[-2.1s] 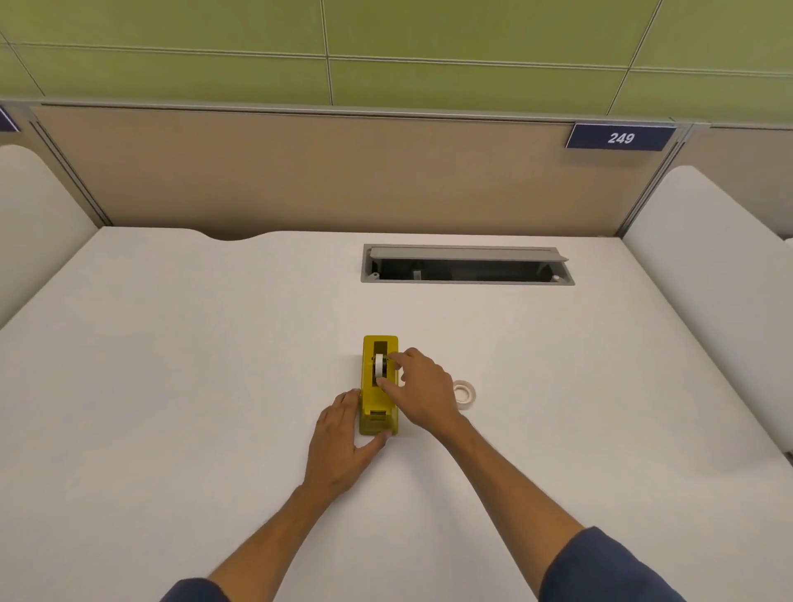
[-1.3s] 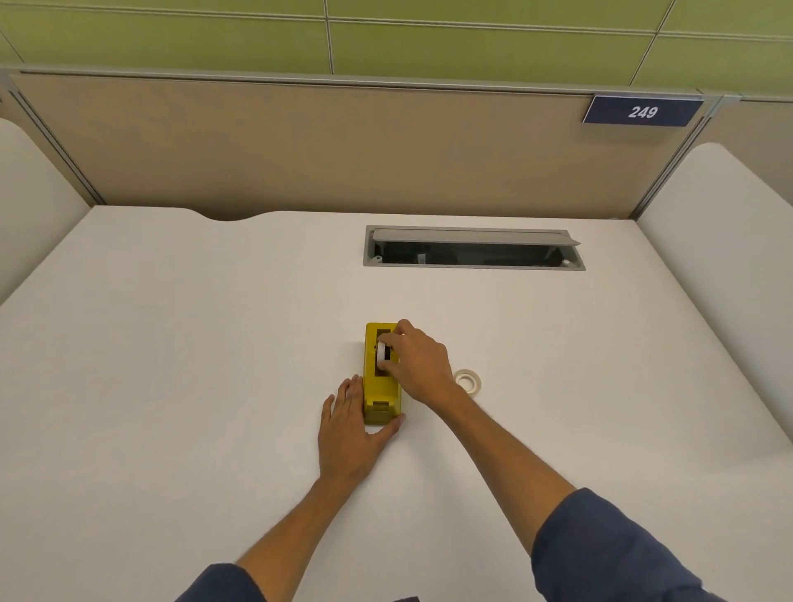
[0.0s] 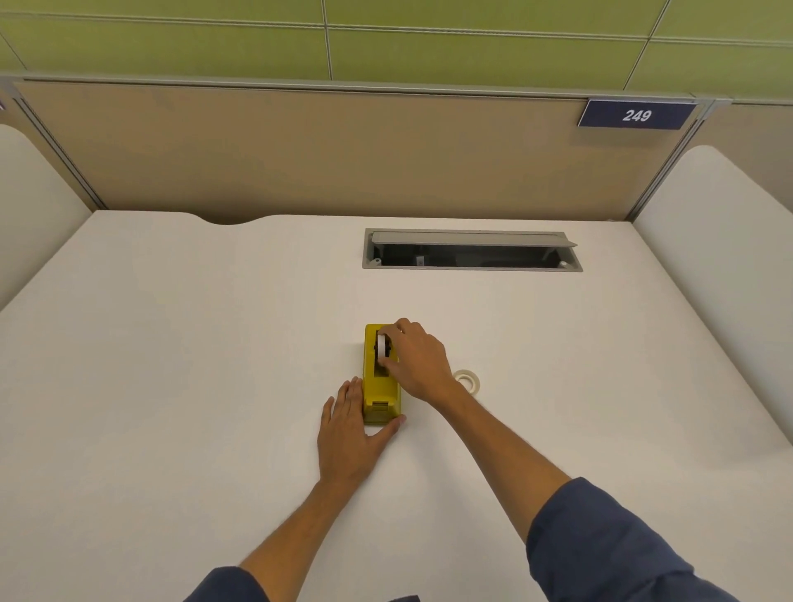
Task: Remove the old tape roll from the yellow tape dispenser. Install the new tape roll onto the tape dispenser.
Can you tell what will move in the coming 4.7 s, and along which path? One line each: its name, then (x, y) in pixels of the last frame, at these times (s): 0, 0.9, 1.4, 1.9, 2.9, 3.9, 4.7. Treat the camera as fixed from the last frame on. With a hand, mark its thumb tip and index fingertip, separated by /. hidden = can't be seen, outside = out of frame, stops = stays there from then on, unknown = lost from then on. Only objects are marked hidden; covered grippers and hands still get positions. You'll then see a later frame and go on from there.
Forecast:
white tape roll core: (382, 346) (384, 363) (400, 373) (430, 377) hidden (437, 392) (437, 392)
clear tape roll: (466, 381) (466, 381) hidden hidden hidden (464, 383) (454, 369)
black dispenser spindle: hidden (375, 362) (388, 371) (376, 367) (398, 380) stops
left hand: (402, 414)/(357, 378) (373, 373)/(370, 348) (383, 379)/(385, 359) (371, 372)/(374, 357) (395, 392)/(394, 364) (391, 391)/(391, 372) (392, 392)/(393, 372)
right hand: (380, 356)/(383, 332) (380, 373)/(379, 346) (393, 388)/(393, 356) (425, 388)/(428, 366) (407, 370)/(399, 379) (459, 395)/(467, 363) (453, 377)/(457, 355)

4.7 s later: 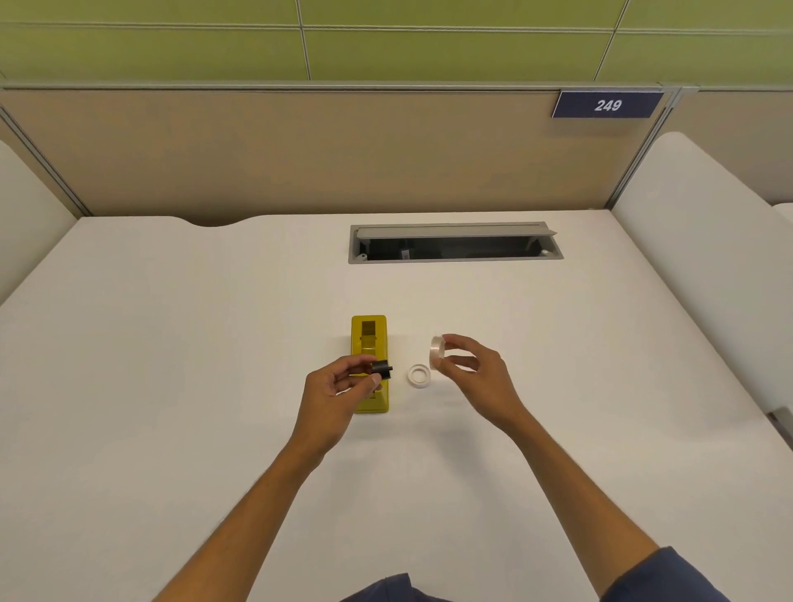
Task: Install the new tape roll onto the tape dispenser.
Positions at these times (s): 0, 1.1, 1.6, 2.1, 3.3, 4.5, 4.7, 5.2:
clear tape roll: (436, 353) (396, 371) (392, 370) (392, 367) (369, 333) stops
left hand: (376, 376)/(377, 357) (384, 385)/(387, 358) (383, 381)/(383, 355) (381, 386)/(385, 361) (324, 413)/(305, 377) stops
right hand: (435, 360)/(440, 339) (398, 386)/(397, 354) (392, 378)/(402, 357) (381, 367)/(397, 367) (363, 333)/(374, 346) (363, 337)/(377, 351) (362, 336)/(376, 348) (360, 339)/(377, 320)

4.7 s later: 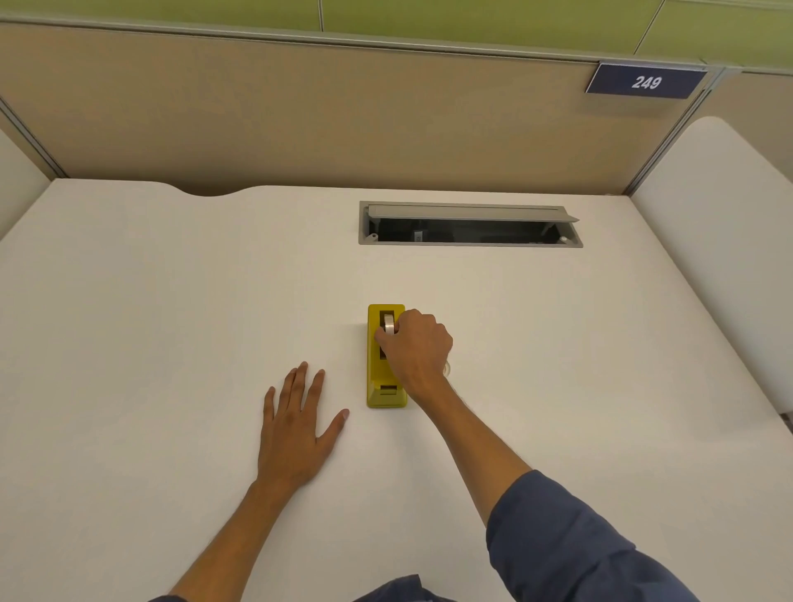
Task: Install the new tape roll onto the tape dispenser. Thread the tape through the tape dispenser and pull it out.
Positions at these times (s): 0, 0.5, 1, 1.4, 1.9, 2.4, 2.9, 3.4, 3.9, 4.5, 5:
clear tape roll: (389, 324) (389, 329) (389, 334) (391, 337) stops
left hand: (342, 410)/(318, 370) (342, 411)/(318, 371) (391, 402)/(362, 359) (389, 403)/(363, 361) (371, 363)/(363, 329) (389, 348)/(391, 319) (392, 348)/(390, 321) (380, 350)/(391, 318) (380, 351)/(385, 318) stops
right hand: (382, 328)/(397, 341) (380, 332)/(397, 311) (380, 348)/(388, 319) (378, 352)/(388, 321) (386, 346)/(387, 324) (394, 344)/(392, 336) (399, 355)/(401, 351) (400, 349)/(402, 353) (394, 362)/(397, 362) (396, 388)/(401, 383) (399, 400)/(401, 393)

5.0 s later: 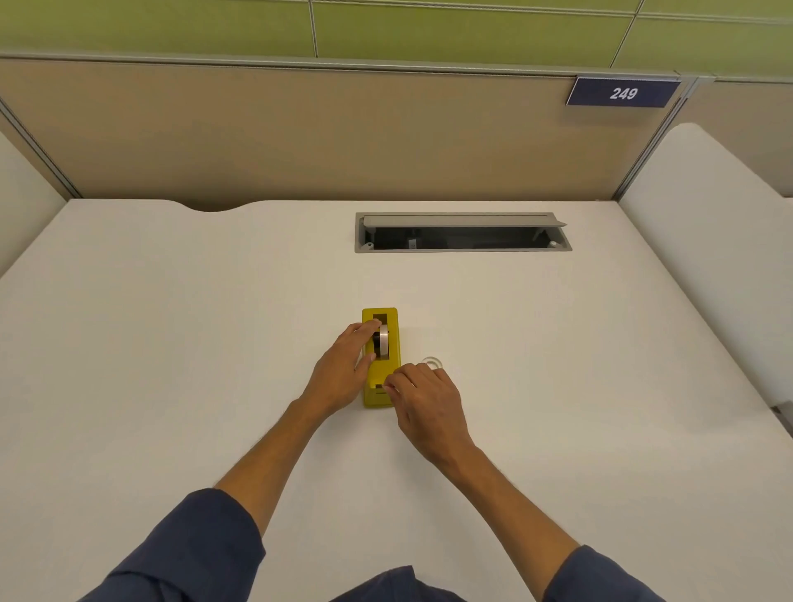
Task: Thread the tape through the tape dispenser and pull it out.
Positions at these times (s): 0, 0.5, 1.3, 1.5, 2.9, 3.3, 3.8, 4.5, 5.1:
left hand: (373, 353)/(374, 321) (379, 356)/(375, 360) (387, 348)/(389, 361) (389, 352)/(386, 356) (383, 387)/(380, 374) (382, 372)/(382, 372) (385, 366)/(382, 369) (380, 357)/(364, 321) (384, 344)/(385, 323)
right hand: (391, 396)/(392, 388) (392, 394)/(394, 387) (390, 398)/(392, 387) (391, 394)/(392, 386) (387, 407)/(389, 396) (386, 405)/(389, 395) (388, 399)/(390, 391) (392, 371)/(394, 369) (399, 333)/(399, 333)

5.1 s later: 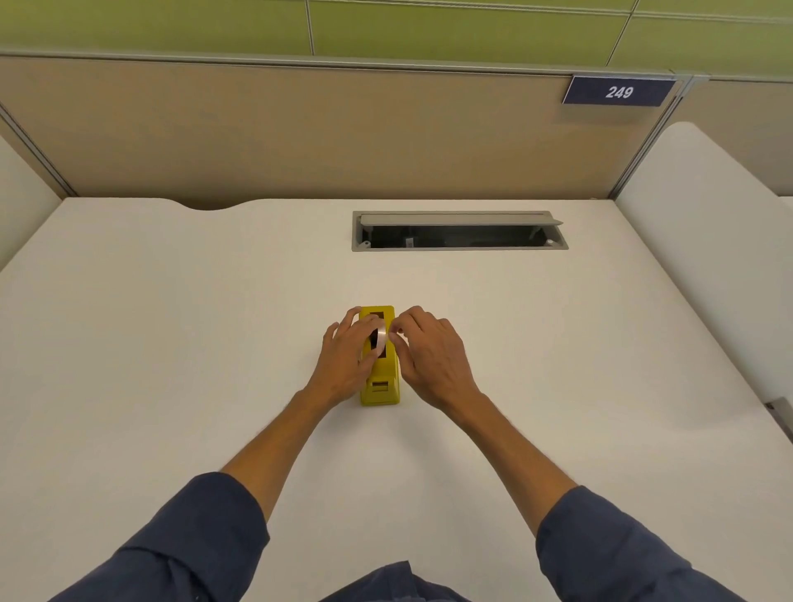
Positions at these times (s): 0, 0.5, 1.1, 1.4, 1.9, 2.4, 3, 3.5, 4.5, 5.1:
right hand: (396, 331)/(396, 331) (391, 311)/(392, 309) (388, 312)/(389, 311) (388, 312)/(389, 309) (385, 314)/(387, 313) (384, 313)/(386, 314) (382, 319)/(385, 319) (383, 322)/(387, 323) (385, 329)/(380, 323) (387, 334)/(379, 322)

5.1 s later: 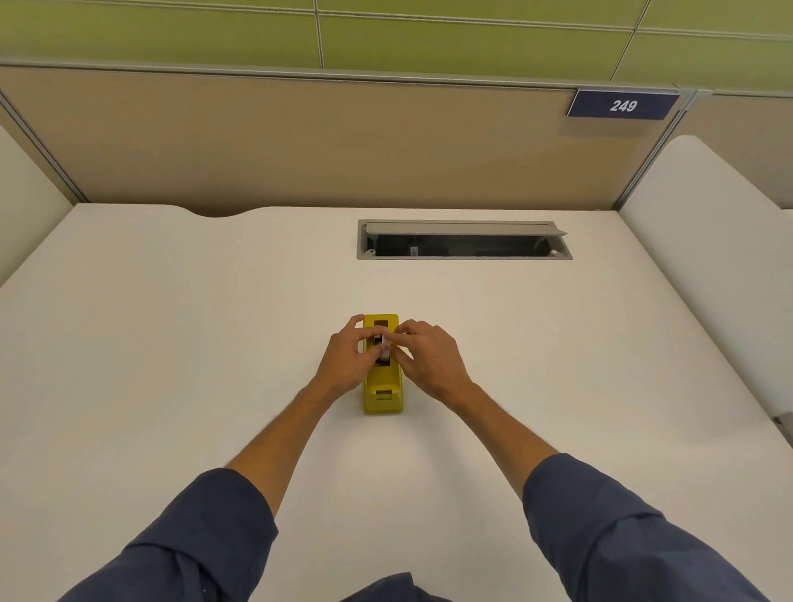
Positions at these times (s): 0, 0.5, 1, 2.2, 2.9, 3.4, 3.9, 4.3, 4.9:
clear tape roll: (385, 348) (386, 347) (385, 345) (385, 337) (381, 337) (383, 335) (384, 338) (383, 338) (387, 330)
left hand: (385, 341)/(385, 327) (384, 339)/(385, 327) (383, 343)/(386, 325) (378, 355)/(373, 325) (379, 351)/(375, 326) (386, 349)/(381, 327) (376, 343)/(382, 325) (381, 346)/(384, 327) (391, 345)/(380, 313)
right hand: (391, 342)/(384, 330) (391, 349)/(387, 338) (385, 349)/(390, 326) (377, 349)/(384, 329) (377, 348)/(379, 329) (375, 347)/(384, 329) (378, 343)/(379, 326) (384, 341)/(385, 332) (380, 334)/(387, 335)

